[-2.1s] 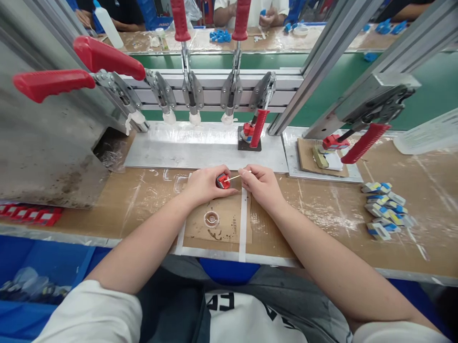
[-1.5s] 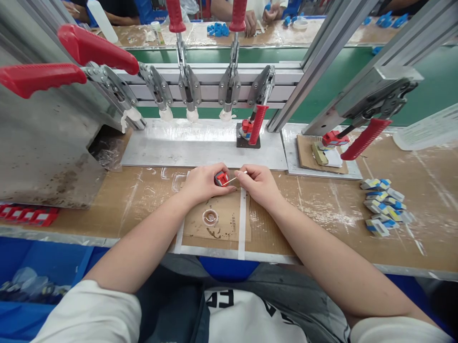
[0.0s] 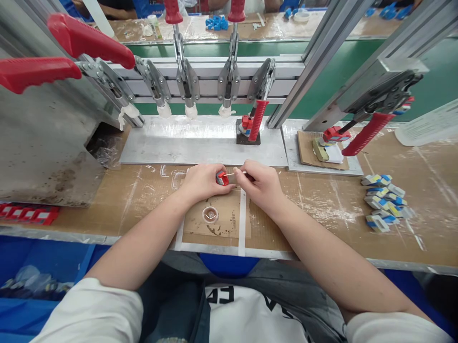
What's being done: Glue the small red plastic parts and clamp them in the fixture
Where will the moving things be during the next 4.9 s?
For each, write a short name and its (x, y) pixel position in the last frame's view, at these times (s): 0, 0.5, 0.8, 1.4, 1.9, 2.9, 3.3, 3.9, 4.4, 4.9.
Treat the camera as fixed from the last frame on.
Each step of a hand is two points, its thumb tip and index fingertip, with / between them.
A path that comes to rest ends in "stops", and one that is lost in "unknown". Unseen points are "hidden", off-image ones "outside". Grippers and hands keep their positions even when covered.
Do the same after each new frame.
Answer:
thin glue applicator stick: (232, 174) (233, 181) (211, 214) (209, 208) stops
red plastic shell: (223, 177) (221, 175) (217, 169) (213, 171) (307, 204) (321, 216) (329, 187) (323, 143) (310, 130) (300, 119)
blue, white and yellow plastic insert: (377, 224) (377, 224) (377, 224) (398, 223) (389, 239) (350, 240) (366, 210) (344, 158) (333, 140) hidden
red-handled upright press lever: (367, 134) (367, 134) (367, 134) (367, 134) (367, 134) (367, 134) (367, 134) hidden outside outside
left hand: (232, 186)/(222, 181) (230, 184)/(223, 178) (233, 181)/(223, 169) (241, 178)/(223, 163) (328, 224)/(315, 205) (312, 225)/(322, 209) (347, 209)/(334, 178) (328, 163)/(342, 142) (319, 145)/(329, 125) (326, 116)/(318, 116)
right hand: (237, 170)/(246, 183) (236, 176)/(248, 189) (210, 213)/(225, 216) (378, 220)/(384, 222) (356, 232)/(345, 219) (354, 222)/(315, 198) (404, 167)/(371, 163) unknown

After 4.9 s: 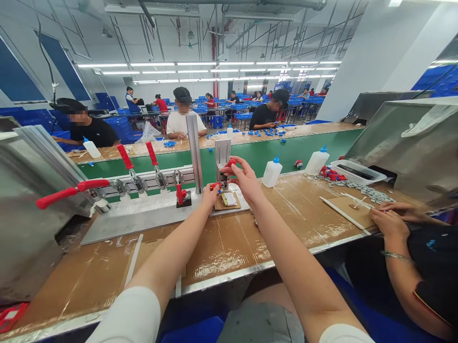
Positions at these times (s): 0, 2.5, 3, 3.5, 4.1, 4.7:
red plastic shell: (213, 188) hidden (222, 195) stops
red-handled upright press lever: (231, 164) (226, 193) stops
red-handled toggle clamp lever: (180, 194) (180, 194) (178, 199) (169, 179) (177, 164) (177, 164)
bunch of red plastic shells: hidden outside outside (10, 324) (11, 324) (45, 317)
left hand: (219, 186)/(218, 186) outside outside outside outside outside
right hand: (231, 164)/(229, 159) (201, 197)/(197, 203) (180, 197)/(184, 202) (166, 181)/(172, 176) (183, 185)/(184, 195) outside/(40, 341)

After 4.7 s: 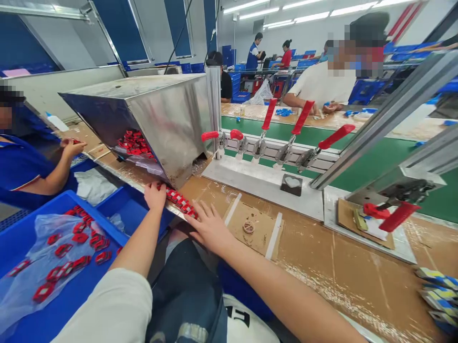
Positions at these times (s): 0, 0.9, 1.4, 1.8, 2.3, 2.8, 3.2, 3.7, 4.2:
thin glue applicator stick: (249, 226) (251, 225) (252, 224) (254, 224) (274, 206) (274, 202) (275, 202) (276, 203) (256, 223)
bunch of red plastic shells: (180, 202) (212, 195) (208, 191) stops
red plastic shell: hidden hidden hidden (263, 191) (263, 201) (264, 203) (263, 201) stops
left hand: (164, 184)/(161, 183) (210, 195)/(207, 183) (222, 212)/(216, 205) (270, 199)/(266, 189) (270, 209)/(266, 201) (269, 211)/(264, 204) (268, 209)/(263, 203) (268, 207)/(269, 200) (268, 208)/(266, 199)
right hand: (191, 235)/(184, 217) (234, 204)/(231, 202) (253, 223)/(263, 231) (256, 223)/(269, 230) (284, 202)/(289, 214) (283, 198)/(288, 211) (284, 199)/(290, 211) (286, 200)/(292, 213) (259, 220)/(273, 227)

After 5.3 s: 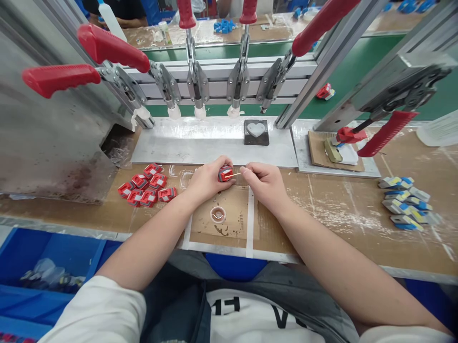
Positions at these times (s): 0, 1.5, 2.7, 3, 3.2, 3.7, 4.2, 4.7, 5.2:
thin glue applicator stick: (235, 174) (222, 214) stops
red plastic shell: (226, 172) (220, 161) (219, 174) (218, 175) (217, 174) (234, 155) (268, 148) (260, 154) (251, 122)
blue, white and yellow plastic insert: hidden hidden (234, 169) (235, 168) (232, 169) (240, 155) hidden hidden hidden
left hand: (233, 182)/(230, 171) (230, 168)/(221, 155) (233, 183)/(233, 179) (235, 183)/(231, 179) (235, 183)/(234, 179) (245, 164)/(240, 142) (259, 170)/(270, 152) (266, 156)/(253, 143) (252, 129)/(251, 118)
right hand: (242, 169)/(254, 183) (269, 184)/(277, 187) (230, 173)/(227, 165) (233, 172)/(230, 165) (232, 173)/(228, 166) (251, 153)/(244, 146) (259, 152)/(257, 144) (266, 155)/(258, 144) outside/(275, 26)

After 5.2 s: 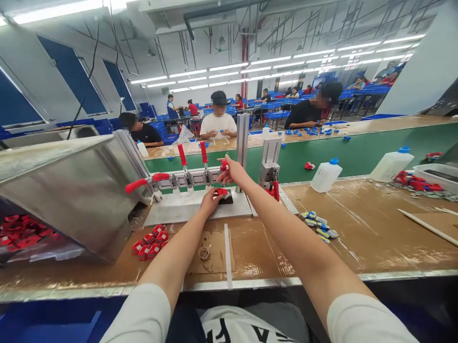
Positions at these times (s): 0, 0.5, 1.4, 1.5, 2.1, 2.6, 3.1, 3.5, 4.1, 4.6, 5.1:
thin glue applicator stick: (207, 251) (207, 251) (207, 251) (207, 251) (207, 251) (207, 251) (207, 251) (209, 251) (218, 220) stops
red-handled upright press lever: (276, 191) (276, 191) (276, 191) (276, 191) (279, 191) (278, 143) (280, 150) stops
red-handled toggle clamp lever: (225, 166) (226, 176) (228, 186) (227, 189) stops
red plastic shell: hidden hidden hidden hidden hidden (183, 230) (193, 229) (213, 220) (214, 226) stops
left hand: (223, 196)/(222, 190) (225, 194)/(225, 189) (227, 194)/(226, 190) (227, 194)/(227, 190) (171, 232)/(163, 235) (178, 222)/(178, 222) (196, 232)/(193, 229) (218, 225)/(217, 218) (219, 231)/(216, 226) stops
right hand: (224, 154)/(217, 163) (221, 172)/(223, 173) (226, 199)/(227, 197) (226, 199)/(226, 197) (277, 190)/(285, 194) (282, 147)/(281, 146) (238, 216)/(243, 221) (209, 250)/(219, 252) (222, 218)/(230, 224) (220, 219)/(228, 225) (218, 219)/(227, 226)

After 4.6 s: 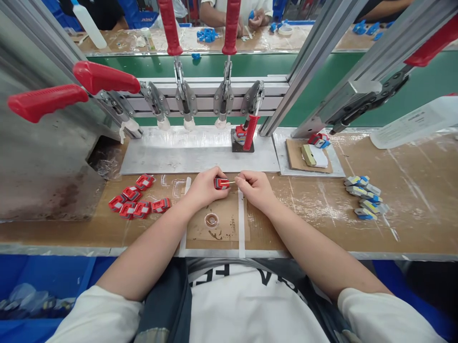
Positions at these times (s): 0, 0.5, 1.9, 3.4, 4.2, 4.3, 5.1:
thin glue applicator stick: (230, 183) (233, 181) (235, 179) (215, 220) (215, 220) hidden hidden
red plastic shell: (221, 183) (221, 183) (221, 185) (210, 173) (252, 185) (257, 187) hidden
left hand: (228, 190)/(224, 183) (226, 189)/(226, 182) (226, 192)/(224, 183) (225, 179)/(222, 164) (271, 195)/(260, 179) (274, 195)/(265, 181) (277, 178)/(275, 173)
right hand: (235, 179)/(247, 188) (232, 178)/(244, 188) (235, 174)/(245, 187) (219, 227)/(233, 210) (340, 191)/(338, 187) (340, 193)/(332, 186) (314, 188)/(293, 181)

